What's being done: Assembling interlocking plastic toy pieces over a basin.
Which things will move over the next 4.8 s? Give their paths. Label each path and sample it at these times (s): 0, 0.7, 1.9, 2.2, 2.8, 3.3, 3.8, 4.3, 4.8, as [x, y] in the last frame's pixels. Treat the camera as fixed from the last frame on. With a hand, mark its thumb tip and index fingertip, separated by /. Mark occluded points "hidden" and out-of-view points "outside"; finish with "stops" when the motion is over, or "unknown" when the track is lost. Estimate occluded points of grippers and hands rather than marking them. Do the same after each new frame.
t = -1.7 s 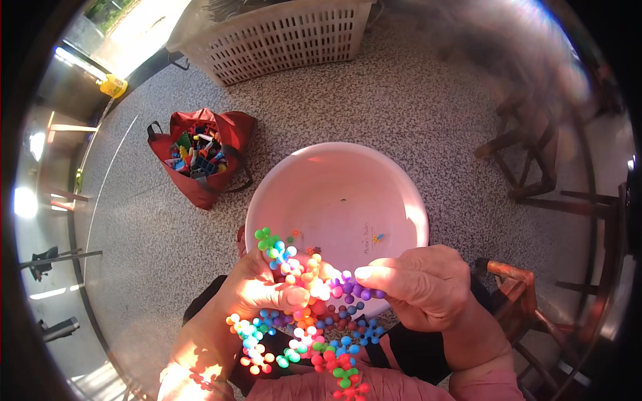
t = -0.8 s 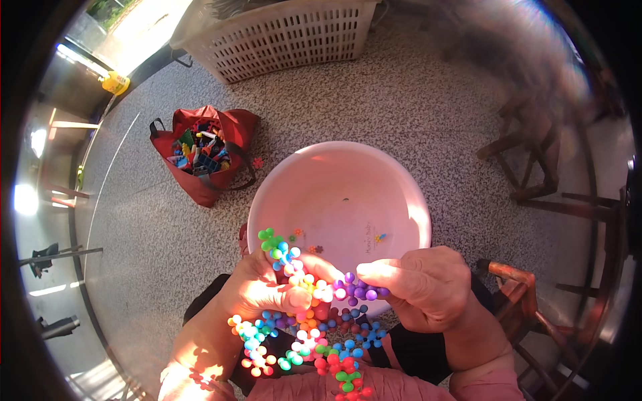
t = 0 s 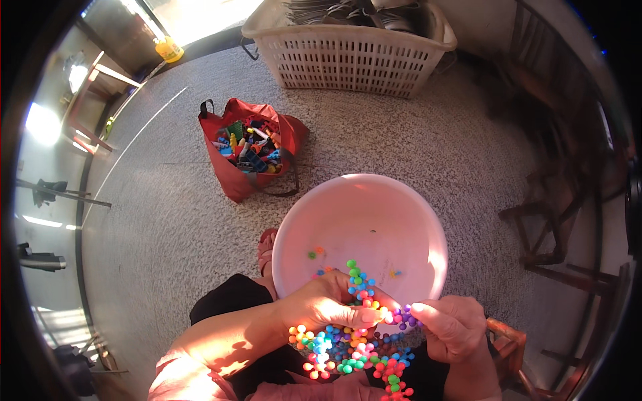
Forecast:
multicolored interlocking toy assembly: [356, 336] [326, 326] [166, 222] [159, 233] [182, 229] [293, 299] [404, 272] stops
red flower-shaped toy piece: [350, 187] [350, 187] [350, 187] [361, 193] [386, 208] [411, 223] [489, 257] [476, 252] [474, 248]
left hand: [376, 315]/[392, 304] [339, 302]/[353, 289] [139, 188]/[160, 182] [124, 202]/[145, 196] [151, 205]/[171, 197] [301, 309]/[307, 253] [416, 274]/[417, 236] [418, 263]/[422, 235] [422, 256]/[426, 228]
right hand: [426, 316]/[415, 309] [390, 307]/[377, 296] [321, 195]/[321, 195] [347, 196]/[344, 198] [330, 160]/[331, 159] [414, 226]/[407, 223] [474, 250]/[467, 245] [458, 247]/[456, 233] [455, 245]/[450, 233]

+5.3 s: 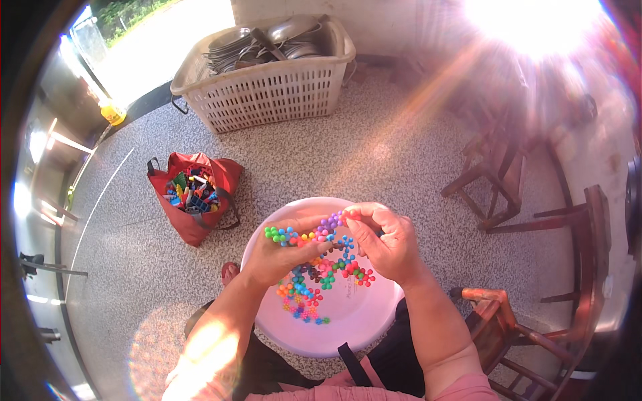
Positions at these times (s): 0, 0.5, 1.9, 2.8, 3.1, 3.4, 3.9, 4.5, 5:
multicolored interlocking toy assembly: [317, 256] [315, 257] [306, 256] [313, 260] [313, 260] [312, 261] [311, 262] [309, 281] [303, 279]
red flower-shaped toy piece: [352, 215] [346, 217] [334, 218] [341, 224] [344, 226] [344, 227] [342, 231] hidden hidden
pink flower-shaped toy piece: hidden hidden [366, 206] [355, 223] [367, 220] [355, 224] [351, 228] [349, 246] [357, 237]
blue flower-shaped toy piece: hidden hidden [386, 234] [386, 229] [397, 225] [384, 228] [378, 232] [381, 241] [387, 239]
left hand: [329, 245]/[332, 222] [326, 247]/[329, 227] [317, 241]/[320, 224] [322, 249]/[326, 223] [323, 252]/[326, 225] [321, 251]/[323, 224] [318, 253]/[322, 226] [316, 271]/[328, 245] [314, 272]/[322, 244]
right hand: [353, 223]/[351, 214] [349, 223]/[343, 213] [382, 199]/[366, 195] [362, 224]/[353, 216] [368, 222]/[358, 215] [362, 224]/[351, 218] [354, 228]/[343, 226] [362, 242]/[346, 241] [362, 238]/[350, 232]

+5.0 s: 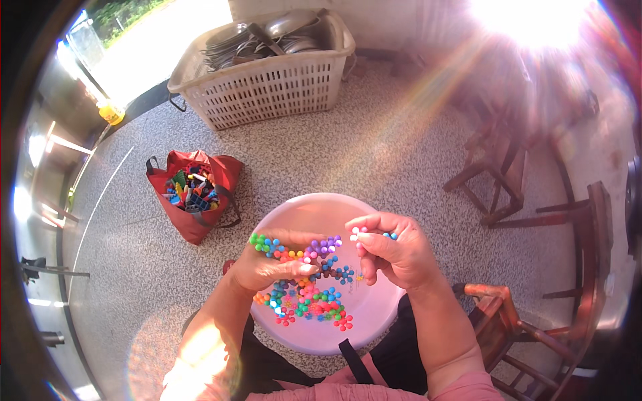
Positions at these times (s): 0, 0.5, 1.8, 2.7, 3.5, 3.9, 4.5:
multicolored interlocking toy assembly: [303, 279] [307, 281] [304, 274] [309, 238] [309, 242] [297, 238] [265, 234]
blue flower-shaped toy piece: [389, 237] [386, 245] [360, 241] [364, 239] [370, 242] [371, 244] hidden
left hand: [314, 271]/[323, 242] [316, 271]/[325, 243] [316, 249]/[324, 240] [307, 228]/[315, 232] [315, 237]/[319, 233] [310, 239]/[313, 234] [278, 247]/[279, 230]
right hand: [363, 236]/[350, 229] [359, 249]/[349, 234] [339, 242]/[331, 224] [340, 241]/[335, 239] [348, 244]/[341, 239] [352, 249]/[345, 242] [348, 288]/[335, 272]

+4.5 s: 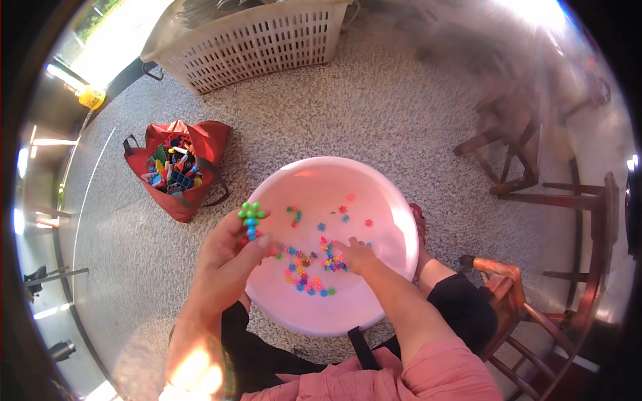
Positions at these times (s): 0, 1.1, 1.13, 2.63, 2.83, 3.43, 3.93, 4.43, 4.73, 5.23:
multicolored interlocking toy assembly: [253, 226] [356, 263] [355, 261] [345, 270] [346, 275] [341, 279] [334, 284] [332, 280] [321, 271] [336, 291]
left hand: [271, 242]/[271, 217] [323, 299]/[334, 248] [322, 296]/[332, 248] [350, 251]/[355, 238] [352, 256]/[358, 241] [349, 261]/[346, 253] [346, 267]/[345, 258] [351, 263]/[349, 249] [339, 257]/[332, 250] [343, 281]/[347, 253]
right hand: [351, 261]/[337, 243] [365, 272]/[347, 240] [369, 268]/[348, 235] [372, 237]/[367, 233] [386, 234]/[380, 232] [367, 259]/[364, 245] [360, 251]/[346, 242] [368, 223]/[352, 223] [336, 249]/[337, 233] [386, 225]/[375, 229]

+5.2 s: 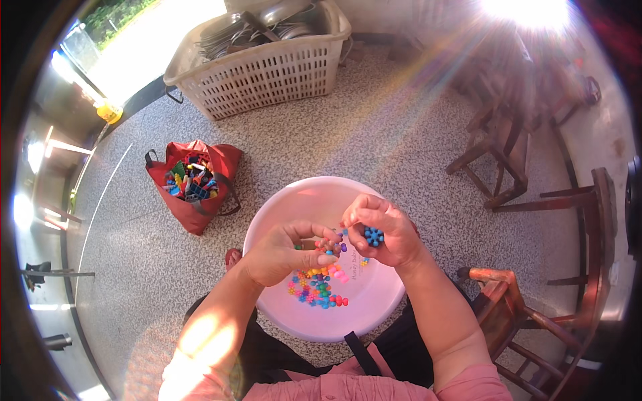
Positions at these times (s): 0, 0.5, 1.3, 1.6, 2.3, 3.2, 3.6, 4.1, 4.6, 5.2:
multicolored interlocking toy assembly: [326, 269] [333, 261] [324, 266] [324, 267] [303, 285] [316, 370] [277, 266] [309, 262] [303, 271] [303, 282]
left hand: [331, 258]/[335, 240] [331, 247]/[332, 235] [335, 246]/[336, 243] [330, 241]/[334, 244] [303, 271]/[315, 263] [311, 314]/[312, 304] [300, 247]/[299, 234] [333, 259]/[334, 248] [318, 250]/[322, 242] [319, 264]/[324, 270]
right hand: [362, 211]/[355, 215] [336, 235]/[335, 232] [339, 231]/[337, 235] [349, 222]/[346, 222] [365, 201]/[363, 206] [361, 207]/[362, 210] [351, 215]/[350, 211] [331, 236]/[329, 229] [338, 223]/[329, 223] [328, 249]/[323, 251]

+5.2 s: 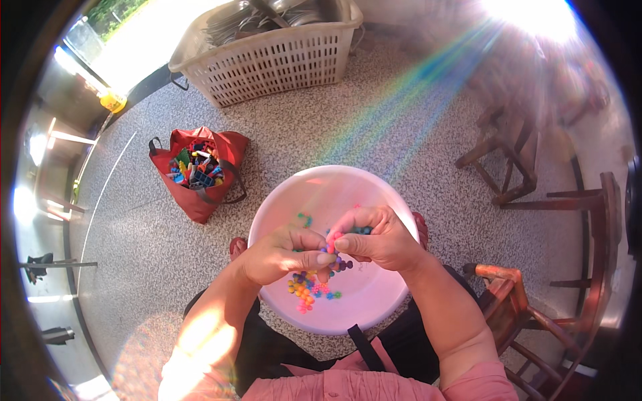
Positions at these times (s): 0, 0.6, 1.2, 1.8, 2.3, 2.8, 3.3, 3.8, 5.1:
multicolored interlocking toy assembly: [313, 276] [314, 275] [318, 264] [328, 261] [331, 258] [336, 251] [328, 246] [328, 251] [329, 273]
left hand: [331, 257]/[335, 264] [338, 247]/[336, 255] [323, 227]/[331, 220] [324, 218]/[335, 222] [336, 227]/[339, 221] [332, 227]/[337, 227] [325, 228]/[333, 222] [328, 231]/[334, 228] [338, 255]/[339, 244]
right hand: [341, 242]/[335, 244] [339, 232]/[332, 231] [346, 236]/[339, 229] [378, 213]/[371, 212] [345, 226]/[349, 229] [363, 211]/[350, 218] [350, 239]/[343, 218] [347, 236]/[347, 228] [372, 206]/[357, 210]

